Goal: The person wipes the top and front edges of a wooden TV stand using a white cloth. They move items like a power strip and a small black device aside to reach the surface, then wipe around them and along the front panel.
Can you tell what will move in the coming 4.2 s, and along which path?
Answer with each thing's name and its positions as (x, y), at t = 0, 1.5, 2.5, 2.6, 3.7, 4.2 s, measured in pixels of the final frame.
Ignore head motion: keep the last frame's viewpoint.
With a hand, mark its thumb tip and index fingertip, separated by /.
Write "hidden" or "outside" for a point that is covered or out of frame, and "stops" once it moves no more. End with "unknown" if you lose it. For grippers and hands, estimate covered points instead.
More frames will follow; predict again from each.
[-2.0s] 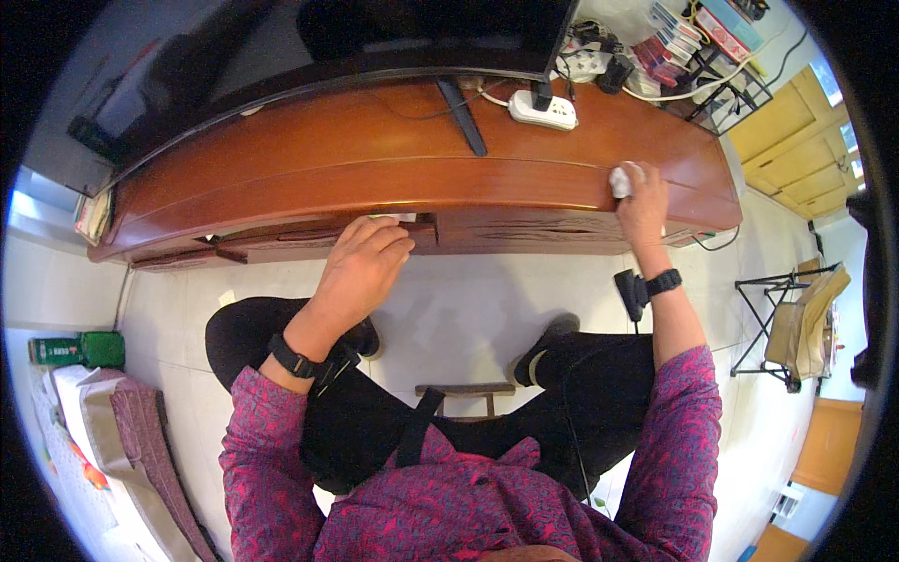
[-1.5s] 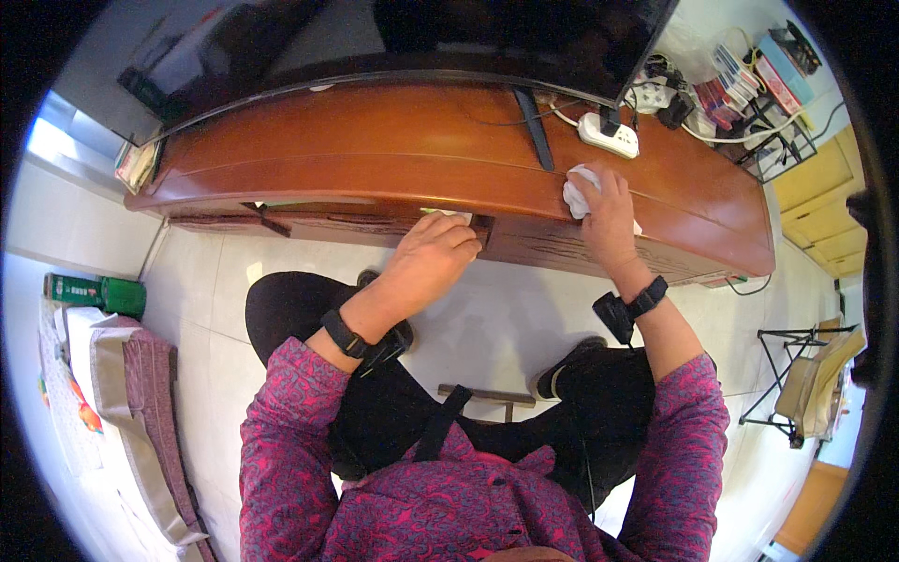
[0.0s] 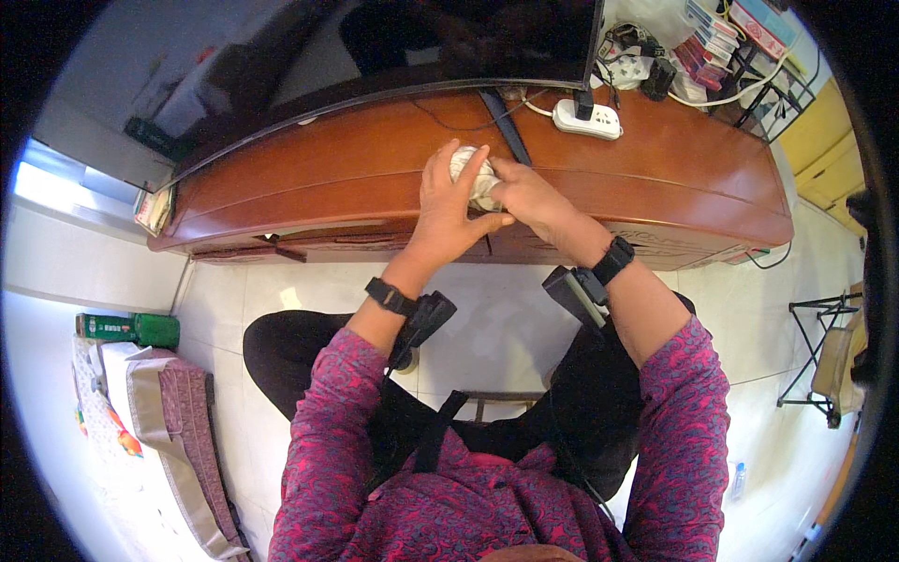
white cloth: (475, 177) (373, 115) (302, 156) (308, 156) (514, 196) (337, 186)
left hand: (482, 207)/(484, 149) (367, 120)/(364, 112) (304, 163)/(295, 143) (310, 166)/(300, 144) (495, 209)/(512, 180) (333, 201)/(325, 172)
right hand: (484, 193)/(473, 171) (503, 132)/(484, 101) (509, 145)/(489, 117) (510, 148)/(490, 122) (484, 276)/(494, 272) (521, 304)/(529, 300)

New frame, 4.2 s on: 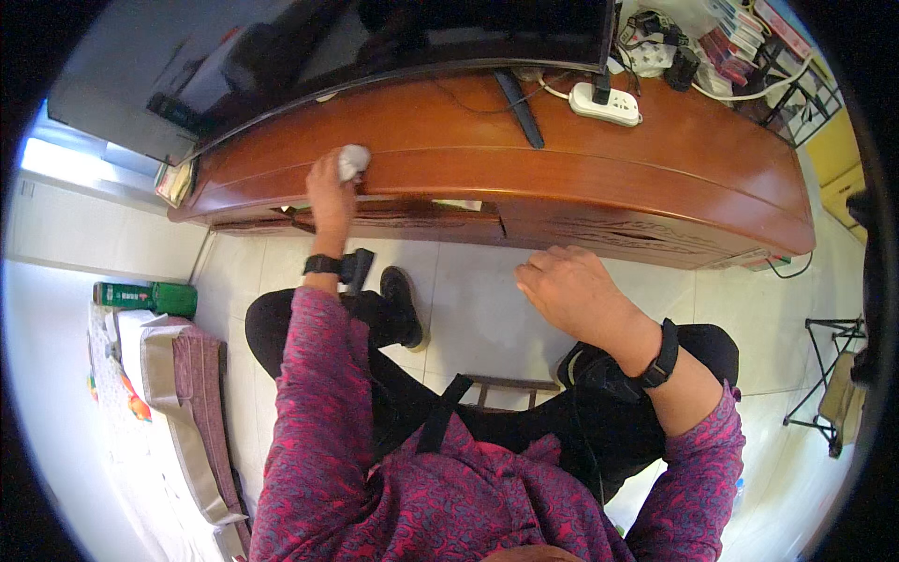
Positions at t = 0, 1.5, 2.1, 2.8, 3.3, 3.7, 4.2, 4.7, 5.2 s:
white cloth: (353, 162) (517, 215) (506, 200) (334, 181) (361, 259) (366, 267) (348, 257) (294, 154) (303, 125)
left hand: (348, 176)/(341, 148) (530, 212)/(497, 201) (485, 224)/(513, 205) (315, 204)/(322, 162) (347, 274)/(363, 245) (351, 280)/(373, 263) (335, 267)/(353, 239) (287, 165)/(287, 139) (305, 133)/(295, 116)
right hand: (526, 287)/(534, 285) (507, 299)/(522, 298) (500, 298)/(512, 286) (501, 317)/(507, 311) (460, 417)/(463, 412) (389, 408)/(393, 408) (382, 351)/(386, 341) (403, 267)/(413, 249) (406, 319)/(408, 301)

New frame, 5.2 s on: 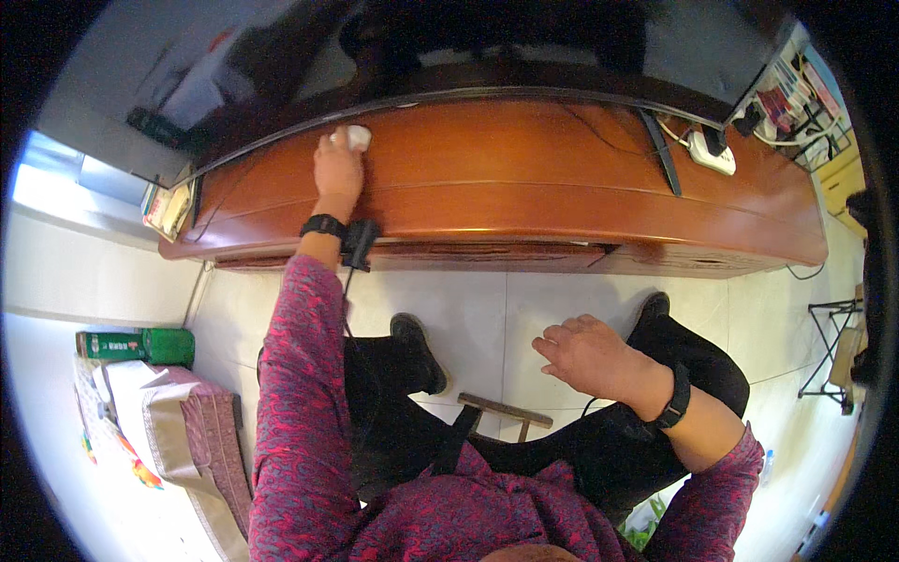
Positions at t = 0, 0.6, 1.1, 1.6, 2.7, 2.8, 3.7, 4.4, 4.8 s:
white cloth: (355, 138) (460, 109) (567, 145) (391, 169) (614, 183) (658, 211) (324, 225) (275, 241) (345, 236)
left hand: (358, 147)/(344, 125) (455, 117)/(446, 97) (553, 156)/(564, 127) (389, 184)/(384, 156) (605, 196)/(615, 168) (646, 219)/(663, 198) (321, 244)/(327, 216) (287, 251)/(269, 229) (360, 240)/(330, 227)
right hand: (548, 371)/(546, 351) (553, 391)/(548, 373) (558, 374)/(551, 364) (548, 382)/(547, 368) (543, 399)/(544, 391) (545, 395)/(547, 387) (550, 396)/(549, 391) (541, 399)/(544, 383) (542, 389)/(542, 375)

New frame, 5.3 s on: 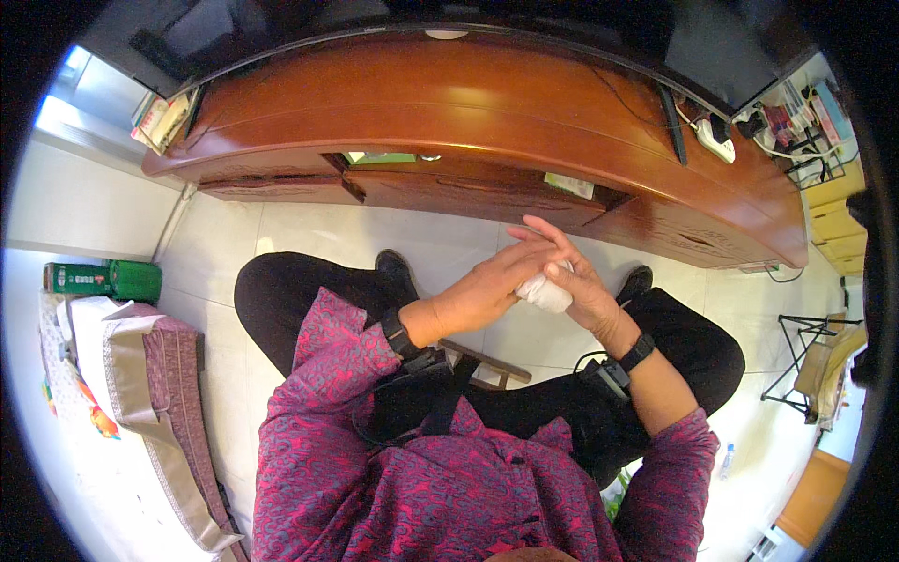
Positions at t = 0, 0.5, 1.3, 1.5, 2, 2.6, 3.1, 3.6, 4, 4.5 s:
white cloth: (546, 288) (512, 263) (509, 244) (518, 247) (601, 233) (425, 205) (424, 203) (495, 222) (424, 215) (559, 236)
left hand: (527, 291)/(562, 256) (500, 286)/(499, 220) (492, 290)/(492, 228) (466, 290)/(484, 251) (310, 193)/(316, 174) (298, 190)/(303, 172) (282, 189)/(293, 168) (284, 187)/(294, 169) (290, 184)/(298, 167) (298, 188)/(307, 172)
right hand: (549, 262)/(531, 216) (524, 245)/(521, 227) (496, 240)/(500, 227) (520, 239)/(518, 234) (611, 224)/(607, 221) (427, 197)/(428, 195) (431, 190)/(420, 191) (507, 210)/(498, 209) (434, 204)/(432, 202) (571, 222)/(565, 218)

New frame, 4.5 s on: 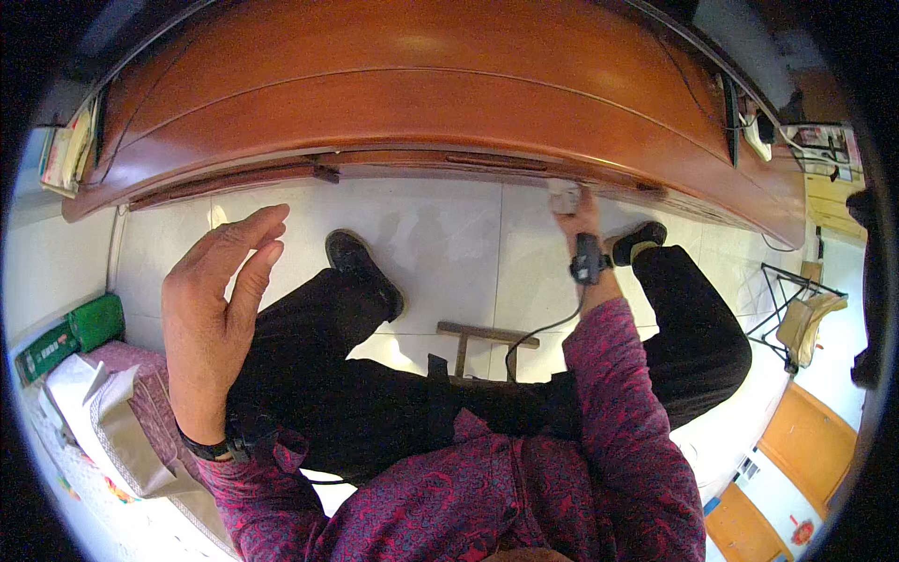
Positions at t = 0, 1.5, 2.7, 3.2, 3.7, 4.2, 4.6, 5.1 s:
white cloth: (566, 197) (583, 209) (590, 197) (551, 162) (520, 154) (584, 175) (540, 170) (670, 201)
left hand: (271, 247)/(277, 212) (287, 245)/(287, 205) (261, 240)/(267, 204) (267, 250)/(265, 212) (276, 241)/(274, 204) (281, 241)/(283, 204) (298, 229)/(298, 194) (306, 235)/(306, 200)
right hand: (580, 183)/(571, 176) (578, 196)/(573, 191) (595, 187)/(597, 183) (545, 167)/(562, 141) (518, 160)/(524, 134) (580, 183)/(588, 154) (548, 195)/(542, 161) (662, 199)/(691, 195)

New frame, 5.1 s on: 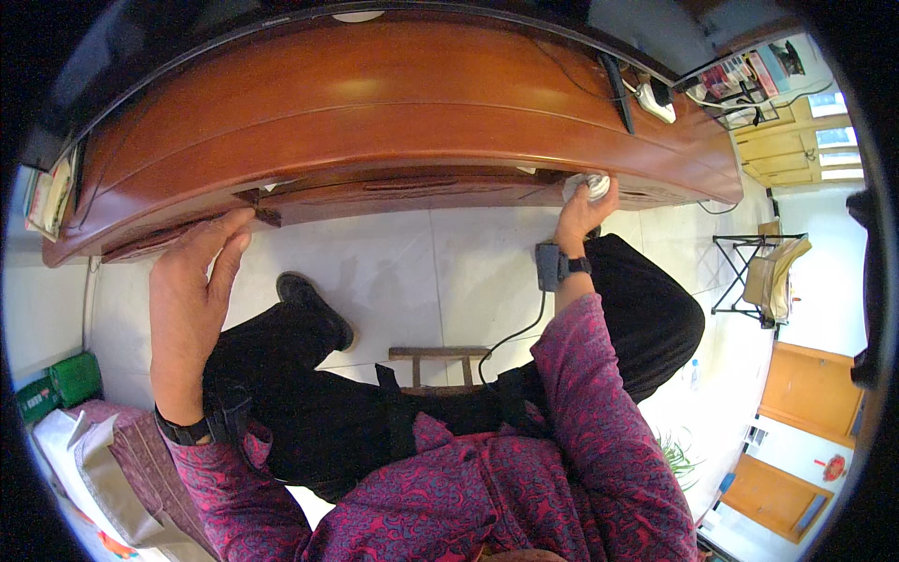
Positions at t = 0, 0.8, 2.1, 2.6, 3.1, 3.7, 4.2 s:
white cloth: (587, 188) (444, 215) (557, 107) (555, 110) (541, 101) (410, 46) (415, 48)
left hand: (243, 240)/(243, 216) (300, 263)/(299, 223) (371, 315)/(370, 279) (349, 338)/(360, 318) (307, 315)/(319, 302) (297, 325)/(304, 315) (296, 322)/(303, 311)
right hand: (579, 189)/(606, 177) (443, 232)/(463, 188) (535, 113)/(549, 83) (546, 113)/(565, 77) (530, 105)/(544, 69) (413, 60)/(414, 31) (415, 62)/(415, 29)

